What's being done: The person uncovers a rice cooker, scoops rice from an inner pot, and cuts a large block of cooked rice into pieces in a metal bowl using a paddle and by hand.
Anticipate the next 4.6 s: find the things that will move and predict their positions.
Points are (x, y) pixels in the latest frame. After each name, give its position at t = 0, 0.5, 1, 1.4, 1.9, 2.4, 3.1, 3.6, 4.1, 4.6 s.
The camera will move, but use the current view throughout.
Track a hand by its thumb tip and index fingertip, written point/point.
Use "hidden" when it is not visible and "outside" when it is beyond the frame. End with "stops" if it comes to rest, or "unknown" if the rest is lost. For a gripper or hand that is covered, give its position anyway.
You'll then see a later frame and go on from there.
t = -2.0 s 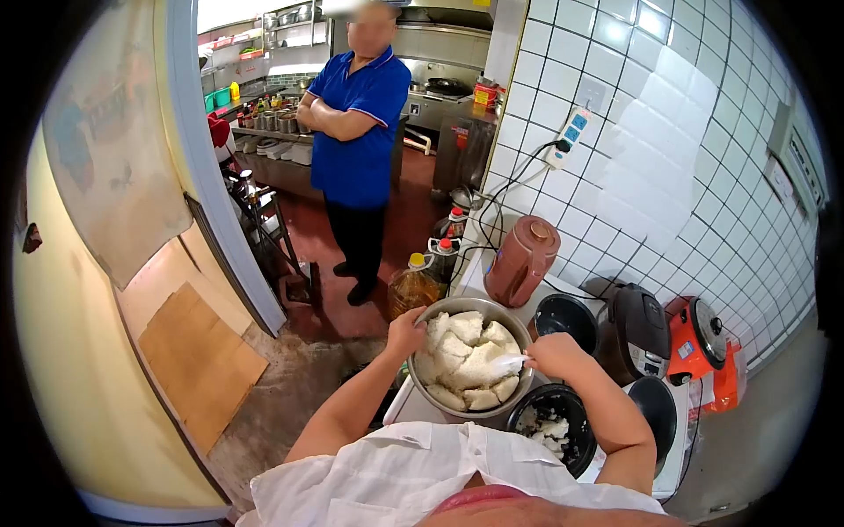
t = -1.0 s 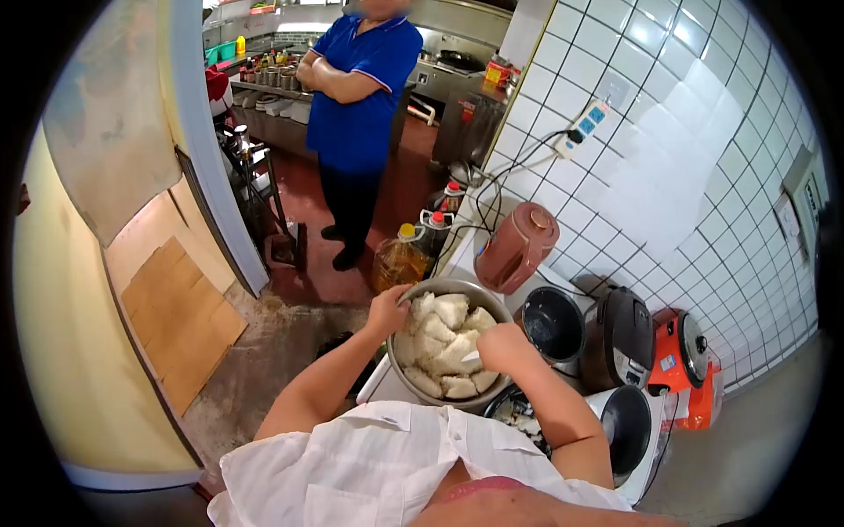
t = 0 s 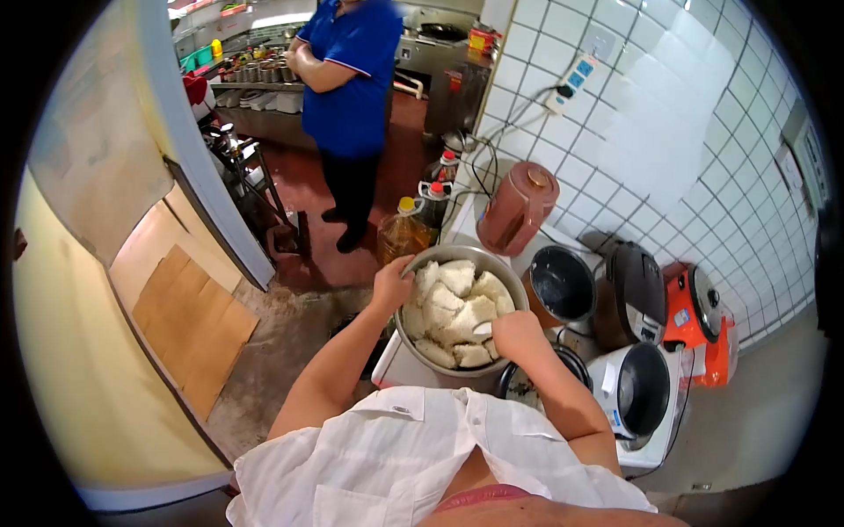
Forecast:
white rice paddle: (483, 329) (500, 308) (475, 330) (459, 336) (474, 316) (479, 342) (509, 325) (500, 302) (486, 302) (492, 300)
right hand: (502, 334)/(504, 336) (517, 324)/(529, 324) (495, 347)/(502, 345) (480, 356)/(484, 345) (498, 335)/(502, 324) (500, 358)/(501, 347) (534, 334)/(532, 325) (523, 303)/(520, 294) (502, 293)/(497, 292) (513, 299)/(512, 295)

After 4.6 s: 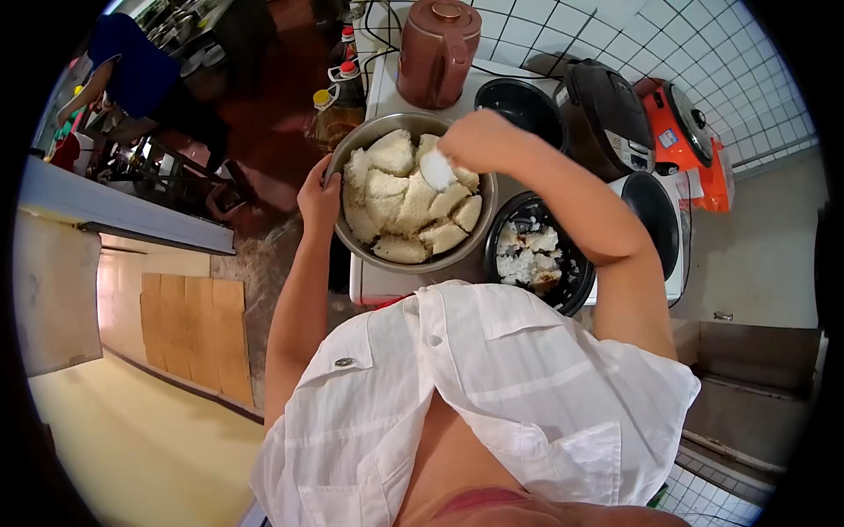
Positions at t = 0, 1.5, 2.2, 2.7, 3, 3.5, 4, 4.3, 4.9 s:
white rice paddle: (438, 169) (542, 255) (540, 280) (608, 278) (685, 246) (655, 247) (649, 254) stops
black inner pot with rice scraps: (538, 256) (538, 256) (553, 269) (638, 273) (702, 241) (660, 236) stops
right hand: (464, 160)/(461, 154) (555, 278)/(560, 263) (569, 305)/(563, 301) (647, 330)/(640, 325) (703, 292)/(699, 296) (686, 266)/(682, 271) (640, 246)/(643, 234) (505, 224)/(497, 219) (502, 214)/(491, 197)

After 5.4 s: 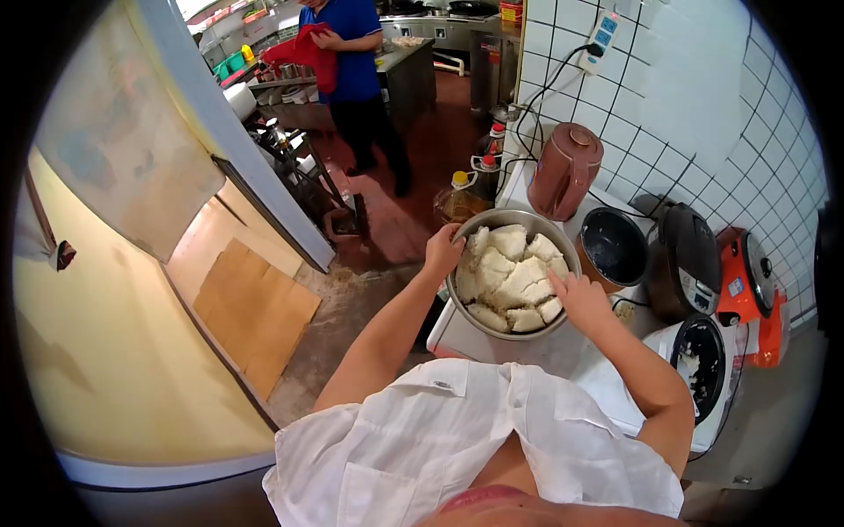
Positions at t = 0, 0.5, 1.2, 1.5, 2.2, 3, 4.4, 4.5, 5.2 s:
right hand: (573, 294)/(558, 266) (583, 314)/(573, 290) (537, 335)/(527, 316) (530, 344)/(531, 332) (521, 353)/(520, 342) (569, 329)/(565, 320) (557, 319)/(552, 310) stops

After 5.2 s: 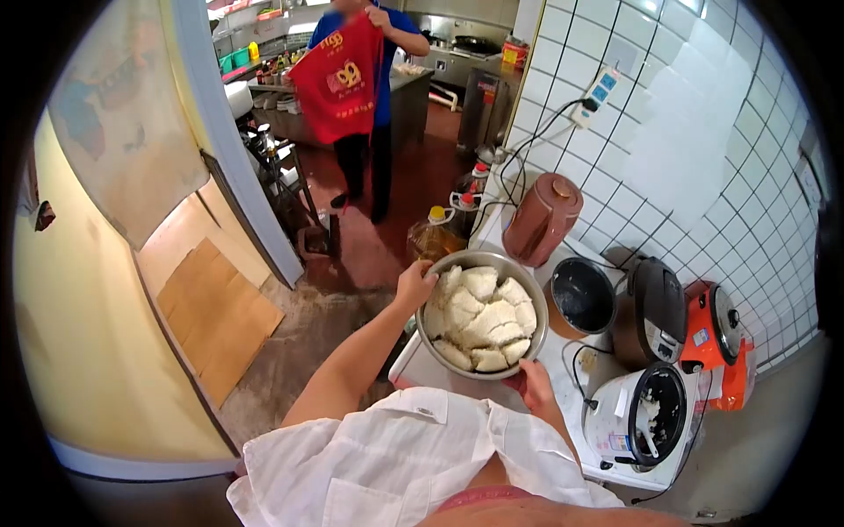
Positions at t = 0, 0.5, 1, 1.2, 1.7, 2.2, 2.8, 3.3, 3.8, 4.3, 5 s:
metal bowl of cooked rice: (481, 315) (482, 314) (480, 314) (481, 315) (482, 315) (480, 315) (480, 315) (481, 314) (482, 315) (490, 318) (525, 366)
left hand: (435, 274)/(429, 264) (436, 274)/(429, 264) (437, 275)/(430, 265) (437, 275)/(430, 265) (436, 275)/(430, 265) (436, 275)/(430, 264) (435, 274)/(429, 264) (435, 275)/(430, 264) (437, 274)/(434, 265) (443, 269)/(445, 262) (494, 308)/(499, 300)
right hand: (520, 359)/(512, 353) (520, 360)/(513, 352) (519, 361)/(513, 353) (520, 360)/(515, 351) (520, 359)/(515, 351) (521, 356)/(516, 348) (520, 359)/(513, 353) (517, 358)/(507, 354) (512, 362)/(505, 354) (502, 371)/(500, 360) (521, 430)/(520, 423)

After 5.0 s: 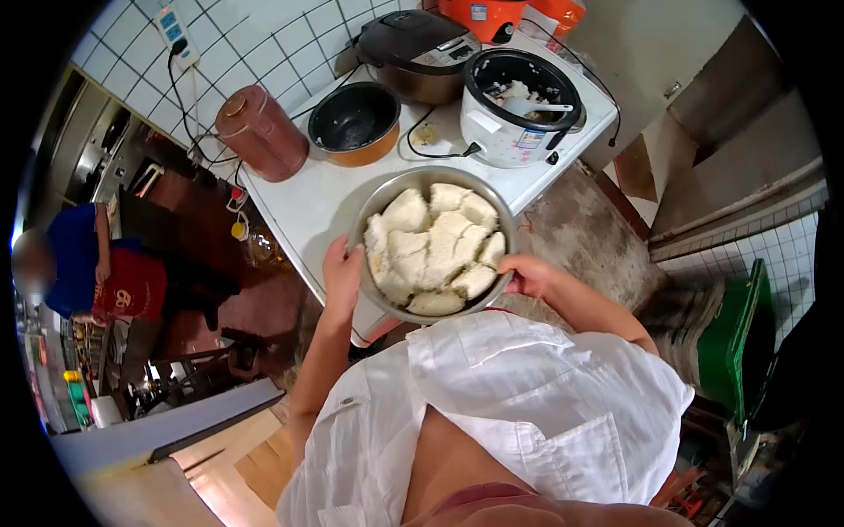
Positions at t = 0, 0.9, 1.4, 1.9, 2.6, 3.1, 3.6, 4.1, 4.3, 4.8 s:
metal bowl of cooked rice: (433, 245) (458, 214) (424, 205) (368, 166) stops
empty black and copper inner pot: (355, 123) (356, 119) (304, 109) (241, 298) (287, 336) (323, 305) (339, 295) (346, 283) (350, 274) (348, 270)
left hand: (358, 246)/(351, 234) (347, 145)/(357, 147) (284, 167)/(295, 160) (263, 340)/(265, 323) (309, 366)/(313, 356) (329, 341)/(331, 332) (332, 330)/(332, 324) (342, 320)/(335, 316) (343, 312)/(332, 309) (344, 309)/(333, 306)
right hand: (496, 268)/(487, 262) (519, 260)/(510, 255) (478, 243)/(465, 240) (403, 194)/(397, 194) (397, 240)/(389, 243) (362, 221)/(347, 217) (353, 216)/(340, 200) stops

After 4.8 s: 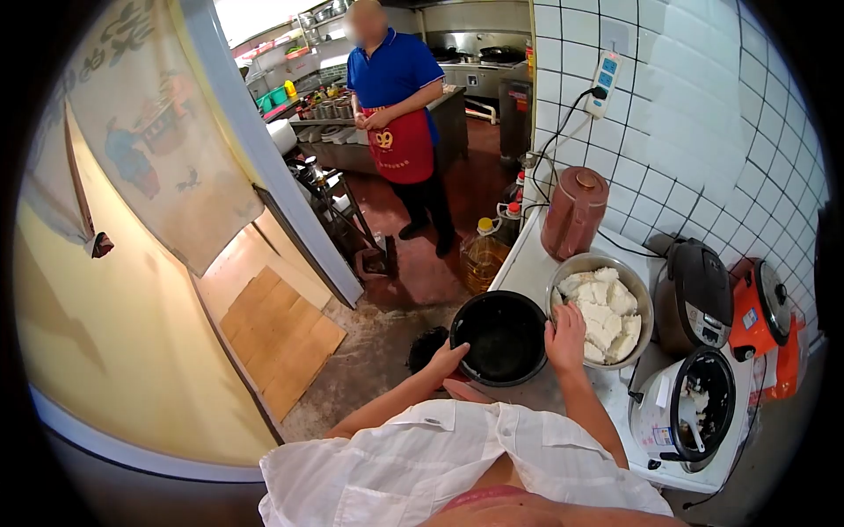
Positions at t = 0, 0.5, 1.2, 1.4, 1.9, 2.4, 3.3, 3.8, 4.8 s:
left hand: (468, 344)/(466, 335) (468, 342)/(465, 335) (517, 467)/(666, 475) (547, 479)/(656, 498) (546, 470)/(632, 481) (535, 474)/(604, 468) (458, 320)/(452, 294) (465, 327)/(460, 300) (465, 327)/(458, 300)

